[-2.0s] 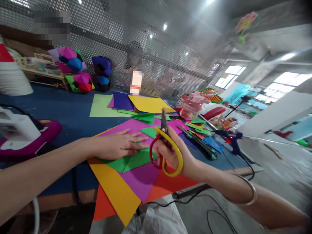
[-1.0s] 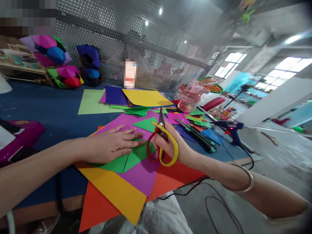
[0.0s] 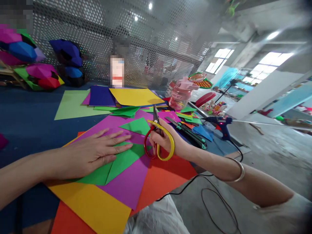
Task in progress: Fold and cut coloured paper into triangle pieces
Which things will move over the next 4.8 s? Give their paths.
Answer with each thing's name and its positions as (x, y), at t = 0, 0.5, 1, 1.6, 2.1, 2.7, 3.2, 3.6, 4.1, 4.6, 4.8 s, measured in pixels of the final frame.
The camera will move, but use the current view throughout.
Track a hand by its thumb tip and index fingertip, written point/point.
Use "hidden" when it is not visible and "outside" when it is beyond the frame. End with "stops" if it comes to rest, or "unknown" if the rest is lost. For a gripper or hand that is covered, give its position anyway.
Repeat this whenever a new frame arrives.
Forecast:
red and yellow scissors: (157, 131) (164, 126) (159, 122) stops
creased green paper: (111, 166) (114, 161) (115, 161) (113, 160) (113, 158) (110, 161) (114, 141) (117, 142) (117, 144) (126, 137) (128, 130)
left hand: (117, 156)/(133, 145) (116, 156)/(133, 147) (117, 157)/(134, 145) (116, 159)/(128, 138) (115, 144)/(122, 128) (114, 152)/(104, 142) (110, 129)/(98, 132) (108, 133)/(98, 134) (107, 133)/(97, 135) (100, 132)/(95, 136) (90, 132)/(98, 136)
right hand: (149, 136)/(151, 130) (158, 130)/(160, 126) (158, 123)/(158, 118) (123, 166)/(124, 140) (127, 163)/(127, 140) (126, 164)/(128, 142) (140, 128)/(139, 120) (140, 131)/(141, 127) (141, 131)/(147, 133) (146, 137)/(150, 138) (143, 145)/(149, 141)

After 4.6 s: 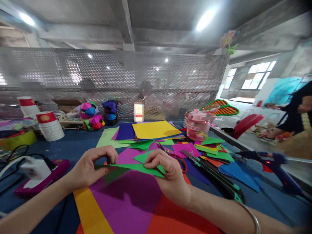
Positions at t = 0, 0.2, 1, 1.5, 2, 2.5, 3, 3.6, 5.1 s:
creased green paper: (131, 170) (132, 163) (123, 168) (133, 179) (133, 197) (132, 181) (134, 168) (133, 169) (135, 182)
left hand: (114, 164)/(110, 166) (108, 163)/(111, 167) (116, 159)/(118, 154) (126, 165)/(128, 159) outside/(129, 193) (125, 187)/(126, 195) (129, 178)/(121, 192) (128, 176)/(123, 191) (116, 178)/(122, 165)
right hand: (148, 172)/(148, 173) (144, 180)/(147, 176) (150, 169)/(143, 161) (146, 179)/(133, 176) (146, 194)/(135, 197) (142, 186)/(144, 183) (140, 177)/(143, 175) (140, 171)/(141, 178) (150, 178)/(144, 177)

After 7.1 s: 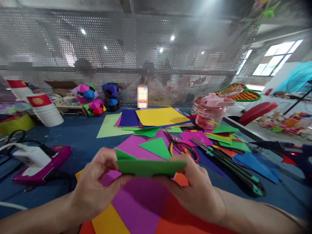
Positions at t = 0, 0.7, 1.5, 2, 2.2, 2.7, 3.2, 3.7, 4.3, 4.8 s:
red and yellow scissors: (179, 145) (179, 145) (179, 145) (179, 145) (179, 145) (177, 147) (164, 158) (150, 164) (163, 150) (165, 149)
creased green paper: (149, 166) (153, 174) (148, 174) (151, 175) (150, 178) (145, 180) (140, 183) (138, 188) (142, 182) (142, 181)
left hand: (128, 171)/(121, 165) (140, 190)/(153, 190) (128, 219)/(147, 207) (143, 189)/(150, 195) (141, 190)/(156, 181) (141, 190)/(154, 178) (139, 191)/(151, 174) (135, 180)/(146, 180) (135, 182)/(148, 173) (135, 182)/(149, 171)
right hand: (162, 171)/(164, 166) (161, 184)/(156, 170) (160, 184)/(153, 164) (160, 171)/(151, 153) (163, 158)/(158, 144) (182, 149)/(178, 135) (153, 159)/(152, 163) (141, 173)/(138, 178) (155, 158)/(154, 160) (157, 152)/(156, 155)

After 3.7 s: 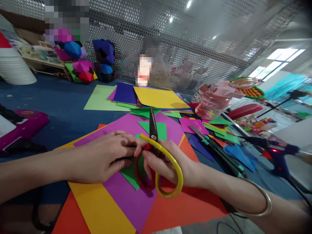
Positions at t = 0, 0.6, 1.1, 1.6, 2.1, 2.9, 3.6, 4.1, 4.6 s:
red and yellow scissors: (155, 147) (169, 133) (170, 132) (165, 136) (159, 143) (184, 126) (193, 129) stops
creased green paper: (133, 168) (137, 163) (138, 162) (137, 163) (134, 165) (137, 162) (140, 158) (133, 165) (149, 148)
left hand: (130, 160)/(141, 161) (130, 162)/(145, 154) (130, 162)/(146, 153) (131, 162)/(145, 156) (129, 162)/(142, 158) (130, 160)/(151, 152) (129, 130)/(140, 130) (137, 140)/(143, 131) (128, 128)/(114, 142)
right hand: (141, 155)/(137, 160) (156, 140)/(154, 143) (158, 134)/(156, 138) (152, 141)/(149, 147) (147, 148)/(143, 153) (168, 125)/(165, 128) (148, 175)/(144, 140) (158, 153)/(155, 152) (169, 137)/(165, 143)

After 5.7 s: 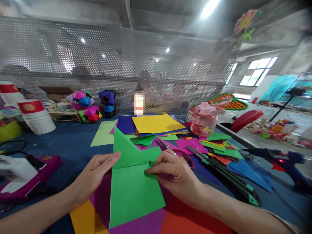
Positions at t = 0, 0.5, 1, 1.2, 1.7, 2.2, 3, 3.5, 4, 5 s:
creased green paper: (135, 181) (139, 163) (140, 166) (139, 163) (146, 188) (139, 168) (136, 165) (132, 179) (137, 180) (142, 177)
left hand: (124, 155)/(122, 171) (128, 176)/(133, 190) (130, 178)/(136, 179) (131, 173)/(136, 162) (131, 170)/(135, 159) (116, 145)/(118, 137) (128, 167)/(130, 151) (121, 173)/(118, 184) (121, 175)/(121, 191) (133, 176)/(134, 160)
right hand: (155, 172)/(146, 173) (154, 167)/(154, 166) (153, 167)/(157, 168) (155, 167)/(153, 166) (154, 172)/(153, 174) (150, 177)/(156, 174) (155, 170)/(155, 171) (160, 159)/(155, 152) (154, 166)/(156, 144) (160, 166)/(150, 155)

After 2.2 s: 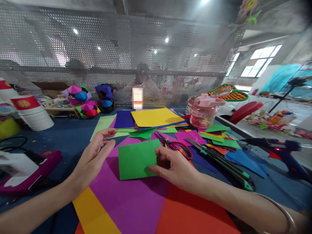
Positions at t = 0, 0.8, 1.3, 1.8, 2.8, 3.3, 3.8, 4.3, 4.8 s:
creased green paper: (139, 160) (135, 157) (131, 170) (137, 171) (141, 169) (139, 178) (132, 197) (143, 174) (157, 200)
black and teal utility knife: (222, 162) (222, 162) (222, 162) (222, 162) (222, 162) (222, 159) (225, 164) (204, 209) (193, 197)
left hand: (114, 138)/(116, 131) (127, 159)/(129, 144) (121, 165)/(119, 176) (121, 167)/(121, 182) (133, 168)/(133, 152) (136, 173)/(134, 156) (128, 186)/(124, 182) (138, 173)/(129, 169) (138, 174)/(168, 169)
right hand: (149, 168)/(155, 165) (154, 161)/(154, 162) (159, 151)/(154, 144) (153, 157)/(155, 137) (160, 158)/(149, 147) (217, 158)/(214, 155) (222, 170)/(217, 155) (213, 222)/(197, 204) (206, 205)/(189, 191)

